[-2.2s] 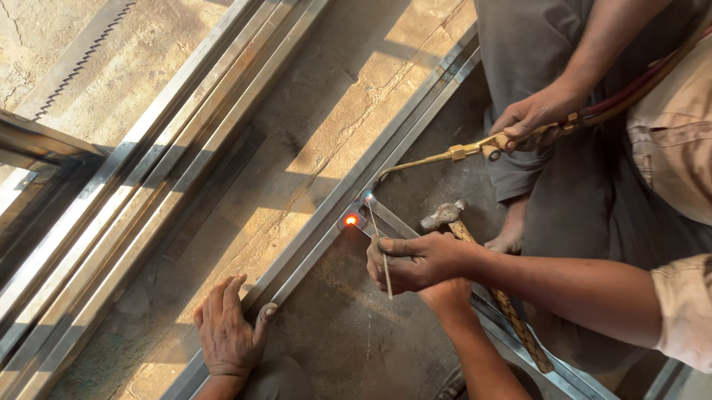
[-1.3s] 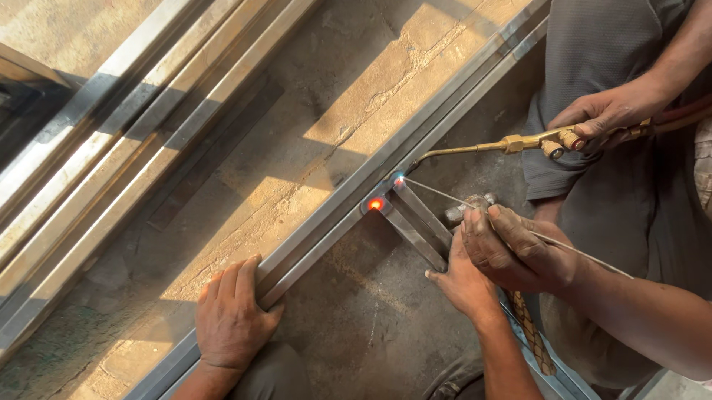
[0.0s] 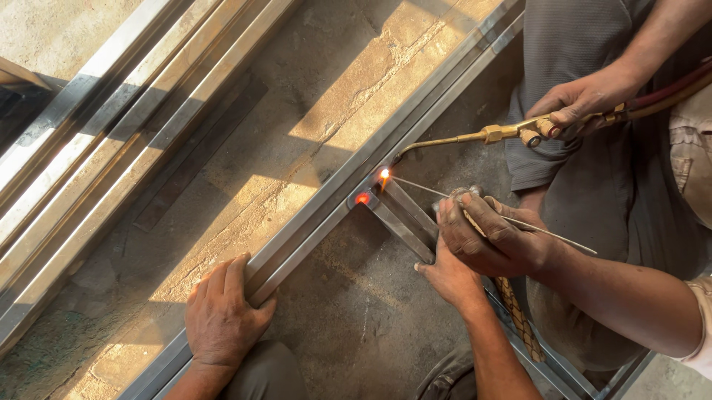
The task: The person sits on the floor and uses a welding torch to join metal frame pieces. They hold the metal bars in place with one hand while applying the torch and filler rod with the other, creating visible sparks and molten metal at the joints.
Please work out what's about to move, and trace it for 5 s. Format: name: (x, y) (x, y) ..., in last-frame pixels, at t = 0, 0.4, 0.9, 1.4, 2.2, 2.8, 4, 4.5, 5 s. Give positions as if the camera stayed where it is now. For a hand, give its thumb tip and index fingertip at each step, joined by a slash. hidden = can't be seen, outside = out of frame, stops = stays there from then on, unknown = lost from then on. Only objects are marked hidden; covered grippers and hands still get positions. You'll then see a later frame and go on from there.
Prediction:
left hand: (275, 301)/(244, 255) (278, 296)/(240, 250) (264, 297)/(241, 265) (270, 306)/(238, 269) (153, 396)/(137, 352) (139, 397)/(131, 346) (140, 388)/(130, 349) (140, 385)/(128, 347) (138, 387)/(124, 342)
right hand: (413, 265)/(444, 205) (412, 266)/(442, 223) (413, 269)/(430, 237) (414, 269)/(433, 224) (416, 274)/(439, 233) (429, 272)/(443, 239) (448, 256)/(452, 231) (444, 252)/(451, 225) (439, 253)/(446, 223)

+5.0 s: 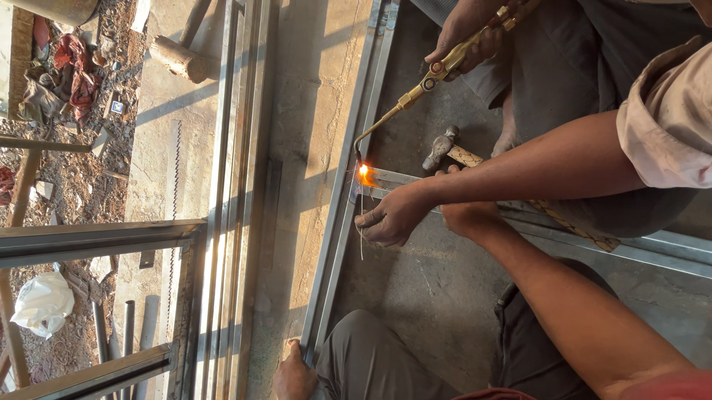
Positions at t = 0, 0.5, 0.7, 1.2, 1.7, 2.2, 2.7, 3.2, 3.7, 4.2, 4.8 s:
left hand: (309, 364)/(294, 340) (312, 362)/(293, 338) (317, 357)/(292, 338) (308, 358)/(292, 339) (313, 358)/(292, 339) (318, 356)/(290, 340) (320, 356)/(290, 340) (318, 356)/(289, 341) (321, 356)/(290, 341) (318, 357)/(290, 338) (318, 362)/(295, 337)
right hand: (448, 198)/(438, 172) (446, 195)/(440, 177) (443, 193)/(439, 173) (442, 194)/(440, 178) (444, 193)/(443, 183) (442, 192)/(442, 181) (442, 192)/(441, 180) (438, 187)/(445, 182) (440, 184)/(445, 184) (445, 195)/(439, 175) (447, 207)/(447, 177)

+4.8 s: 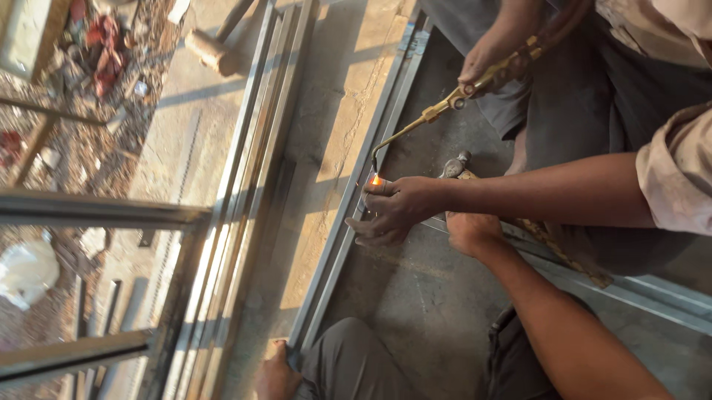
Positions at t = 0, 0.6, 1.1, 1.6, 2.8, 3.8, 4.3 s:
ball-peen hammer with patterned wooden handle: (527, 228) (527, 228) (527, 228) (527, 228) (527, 228) (450, 200) (421, 202)
left hand: (301, 367)/(282, 339) (295, 374)/(285, 348) (295, 375)/(288, 346) (303, 377)/(292, 350) (310, 377)/(296, 352) (302, 374)/(286, 343) (303, 376)/(285, 343)
right hand: (451, 228)/(454, 199) (453, 253)/(461, 199) (443, 247)/(462, 204) (392, 192)/(370, 236) (443, 240)/(460, 196) (463, 233)/(459, 193) (435, 225)/(419, 192)

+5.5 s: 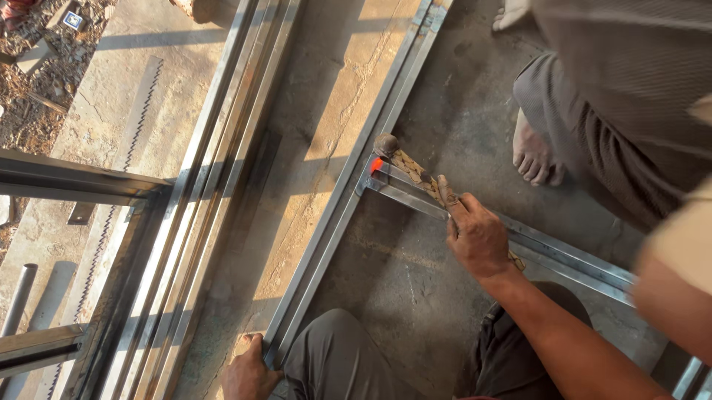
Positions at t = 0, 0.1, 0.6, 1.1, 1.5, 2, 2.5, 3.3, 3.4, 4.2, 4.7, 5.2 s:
ball-peen hammer with patterned wooden handle: (436, 191) (435, 197) (522, 260) outside outside stops
left hand: (281, 374)/(260, 338) (281, 373)/(260, 336) (472, 249)/(507, 227) outside (651, 273)/(658, 301) outside (679, 306)/(688, 296) (706, 293)/outside (705, 300)/outside (667, 297)/(696, 331) (676, 304)/outside (673, 302)/(701, 337)
right hand: (452, 219)/(443, 181) (451, 220)/(438, 185) (534, 290)/(541, 254) outside outside outside outside outside outside outside outside outside

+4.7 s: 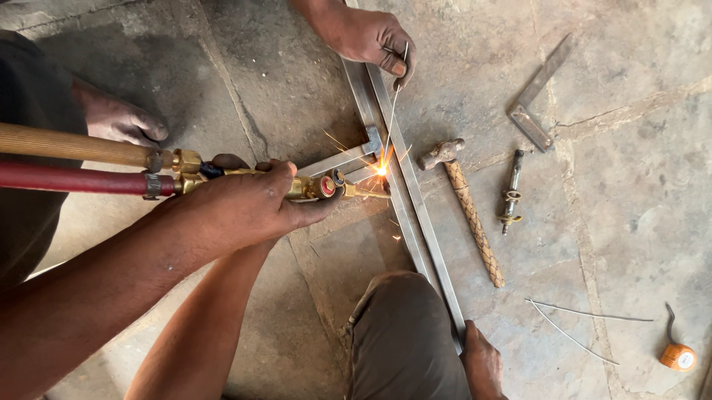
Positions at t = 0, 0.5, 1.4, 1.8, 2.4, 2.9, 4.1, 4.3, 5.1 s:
left hand: (278, 199)/(340, 199) (284, 193)/(337, 196) (292, 197)/(338, 197) (292, 194)/(339, 195) (296, 195)/(341, 191) (293, 197)/(343, 194) (283, 200)/(335, 188) (277, 196)/(332, 191) (278, 197)/(332, 191)
right hand: (461, 342)/(467, 320) (460, 340)/(467, 321) (465, 336)/(471, 314) (462, 335)/(469, 313) (462, 334)/(469, 312) (461, 334)/(469, 312) (465, 331)/(464, 303) (462, 328)/(464, 303) (461, 322)/(460, 294)

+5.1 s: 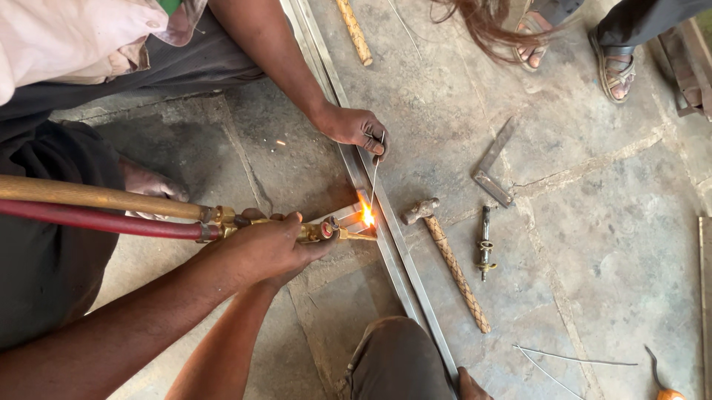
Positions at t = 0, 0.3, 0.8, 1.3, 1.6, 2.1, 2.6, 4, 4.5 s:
left hand: (285, 249)/(331, 243) (292, 249)/(331, 242) (288, 249)/(333, 238) (285, 247)/(333, 234) (287, 248)/(334, 239) (282, 248)/(334, 234) (283, 245)/(332, 234) (267, 223)/(295, 225) (270, 228)/(293, 221)
right hand: (455, 373)/(451, 344) (456, 373)/(451, 343) (458, 377)/(453, 349) (457, 381)/(455, 352) (459, 384)/(456, 356) (453, 390)/(459, 365) (451, 389)/(458, 364) outside/(456, 377) outside/(455, 375)

